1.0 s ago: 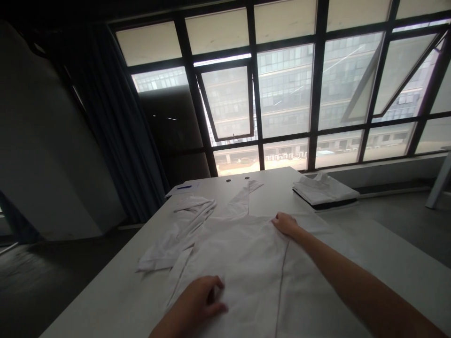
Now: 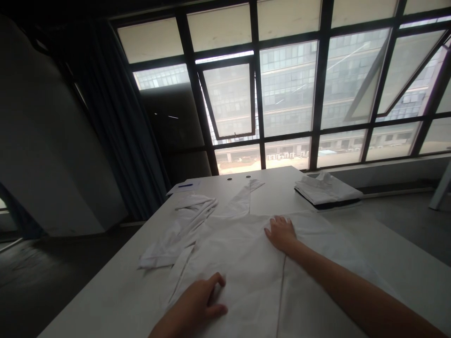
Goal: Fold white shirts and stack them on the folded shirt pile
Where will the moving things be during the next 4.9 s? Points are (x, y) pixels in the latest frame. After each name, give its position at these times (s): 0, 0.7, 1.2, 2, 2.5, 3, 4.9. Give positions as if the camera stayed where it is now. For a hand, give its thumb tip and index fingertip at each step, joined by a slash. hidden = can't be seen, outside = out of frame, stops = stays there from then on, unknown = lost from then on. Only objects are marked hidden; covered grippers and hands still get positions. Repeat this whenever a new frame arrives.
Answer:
white long-sleeved shirt: (273, 272) (273, 272) (273, 272) (267, 263) (267, 266) (268, 267) (279, 274)
left hand: (223, 313)/(223, 289) (221, 288)/(222, 265) (214, 328)/(218, 272) (186, 314)/(181, 308) (180, 315)/(176, 310) (191, 306)/(180, 310) unknown
right hand: (267, 228)/(271, 221) (264, 218)/(264, 211) (261, 273)/(256, 249) (258, 318)/(253, 301) (268, 335)/(255, 328) (253, 334)/(247, 313) (285, 279)/(282, 261)

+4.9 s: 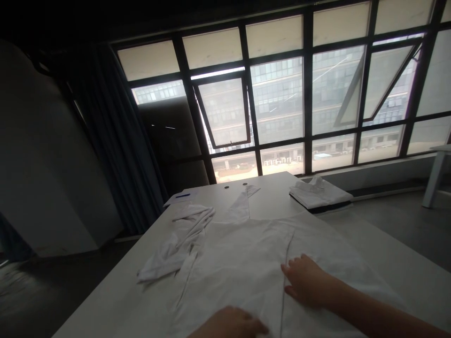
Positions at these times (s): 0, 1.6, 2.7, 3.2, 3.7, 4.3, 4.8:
white long-sleeved shirt: (275, 282) (281, 289) stops
right hand: (280, 286)/(278, 268) (270, 253)/(271, 236) unknown

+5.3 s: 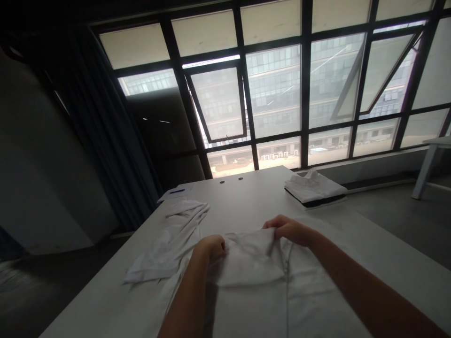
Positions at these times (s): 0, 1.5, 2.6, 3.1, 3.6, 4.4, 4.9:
white long-sleeved shirt: (275, 282) (272, 279) (268, 280) (269, 282) (267, 279) (263, 265) (262, 263)
left hand: (227, 251)/(225, 245) (202, 263)/(215, 256) (198, 244)/(201, 246) (197, 242)/(200, 243) (215, 266)/(219, 248) (228, 254)/(223, 235) (223, 248)/(224, 233)
right hand: (273, 238)/(267, 239) (256, 243)/(252, 234) (246, 228)/(243, 228) (245, 224)/(245, 226) (274, 258)/(274, 255) (265, 237)/(265, 238) (269, 243)/(260, 239)

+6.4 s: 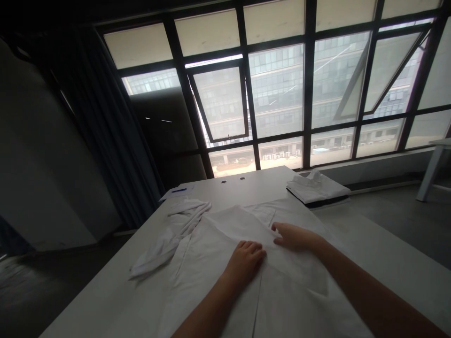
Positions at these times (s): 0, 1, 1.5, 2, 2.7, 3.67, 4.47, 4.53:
white long-sleeved shirt: (264, 263) (267, 263) (268, 263) (271, 271) (271, 271) (269, 280) stops
left hand: (262, 259)/(268, 254) (262, 277)/(268, 275) (266, 286)/(274, 261) (243, 252)/(239, 235) (254, 327)/(255, 288) (201, 249)/(205, 249) stops
right hand: (278, 242)/(272, 232) (296, 266)/(295, 256) (287, 261)/(296, 259) (269, 244)/(267, 232) (285, 329)/(276, 286) (251, 230)/(247, 232) unknown

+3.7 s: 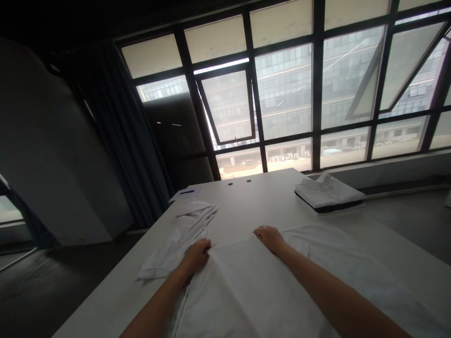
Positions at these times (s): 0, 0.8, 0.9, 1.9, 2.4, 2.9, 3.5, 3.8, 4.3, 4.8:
white long-sleeved shirt: (275, 289) (278, 287) (278, 288) (278, 291) (276, 290) (270, 297) (267, 295) stops
left hand: (207, 253)/(211, 253) (206, 250)/(207, 253) (205, 250)/(207, 252) (212, 242)/(212, 245) (253, 250)/(246, 234) (250, 257)/(241, 238) (245, 261)/(232, 245) (242, 263)/(231, 246) (241, 301)/(232, 267) (242, 280)/(231, 255)

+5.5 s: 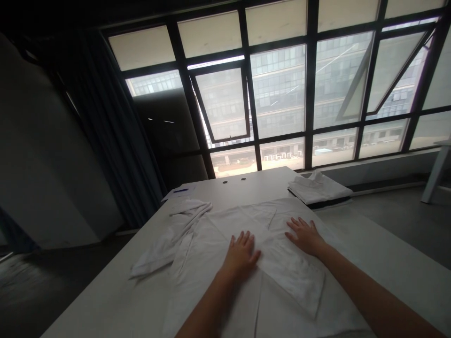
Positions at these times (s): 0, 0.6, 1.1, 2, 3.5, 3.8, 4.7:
white long-sleeved shirt: (262, 261) (262, 261) (262, 261) (262, 261) (265, 252) (263, 252) (262, 250)
left hand: (256, 253)/(252, 237) (280, 288)/(262, 248) (225, 322)/(228, 284) (234, 280)/(230, 256) (191, 298)/(194, 299) (189, 283)/(184, 290) (185, 259)/(185, 264)
right hand: (288, 234)/(287, 224) (272, 274)/(267, 248) (324, 290)/(312, 260) (297, 267)/(289, 246) (350, 269)/(345, 268) (344, 249)/(348, 250) (330, 239)/(331, 244)

